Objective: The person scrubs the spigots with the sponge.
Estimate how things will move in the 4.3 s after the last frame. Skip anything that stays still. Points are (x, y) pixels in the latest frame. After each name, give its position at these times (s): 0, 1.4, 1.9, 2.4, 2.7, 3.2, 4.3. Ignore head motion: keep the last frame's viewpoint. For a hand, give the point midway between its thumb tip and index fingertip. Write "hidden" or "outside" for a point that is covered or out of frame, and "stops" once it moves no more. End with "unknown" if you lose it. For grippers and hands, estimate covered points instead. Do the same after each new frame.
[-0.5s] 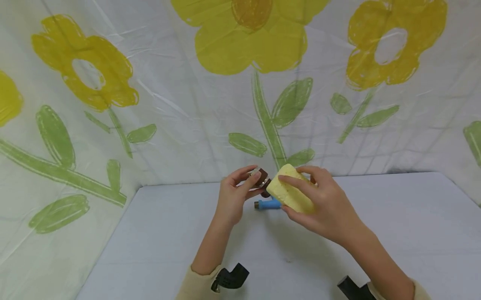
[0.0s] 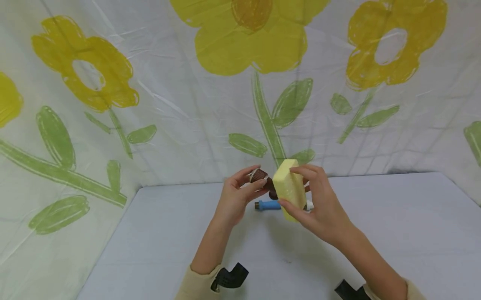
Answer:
brown spigot: (262, 179) (267, 176) (267, 175) (262, 172) (258, 169) (255, 170) (285, 189)
yellow sponge: (289, 188) (290, 186) (292, 187) (292, 186) (293, 187) (291, 186) (303, 181)
left hand: (260, 174) (257, 168) (258, 168) (252, 164) (246, 161) (244, 159) (277, 180)
right hand: (286, 185) (291, 178) (288, 178) (287, 178) (288, 178) (287, 178) (300, 169)

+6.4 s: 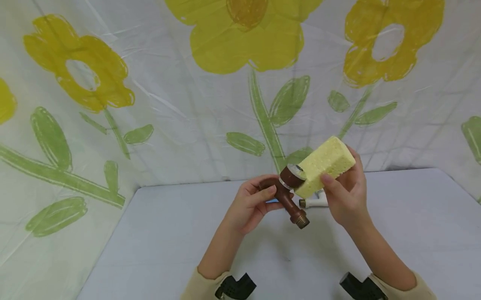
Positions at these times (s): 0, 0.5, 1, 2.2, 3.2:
brown spigot: (284, 193) (282, 195) (279, 191) (278, 183) (274, 182)
yellow sponge: (324, 167) (326, 169) (321, 172) (314, 168) (307, 183)
right hand: (325, 159) (329, 161) (325, 162) (314, 160) (298, 182)

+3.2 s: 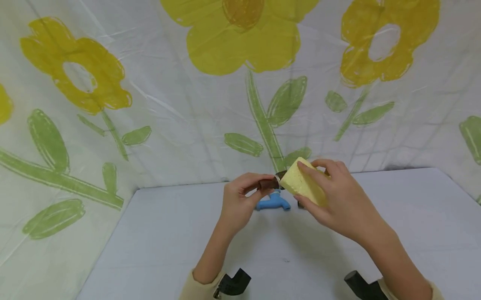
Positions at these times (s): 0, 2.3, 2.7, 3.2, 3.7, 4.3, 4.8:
brown spigot: (272, 182) (274, 193) (268, 177) (275, 192) (267, 179) (273, 190) (272, 187)
left hand: (271, 185) (261, 194) (258, 179) (262, 192) (257, 180) (263, 191) (263, 184)

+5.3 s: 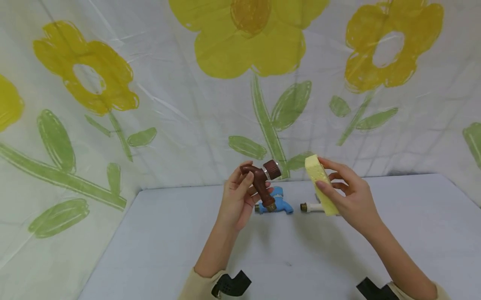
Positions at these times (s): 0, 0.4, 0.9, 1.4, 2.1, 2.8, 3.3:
brown spigot: (261, 181) (248, 181) (236, 186) (224, 195) (222, 197) (225, 203) (229, 205)
yellow sponge: (322, 184) (339, 189) (360, 195) (372, 200) (381, 204) (379, 206) (372, 206)
left hand: (250, 167) (236, 170) (230, 179) (226, 190) (224, 198) (227, 203) (231, 203)
right hand: (315, 172) (331, 176) (353, 181) (364, 187) (373, 191) (372, 194) (365, 195)

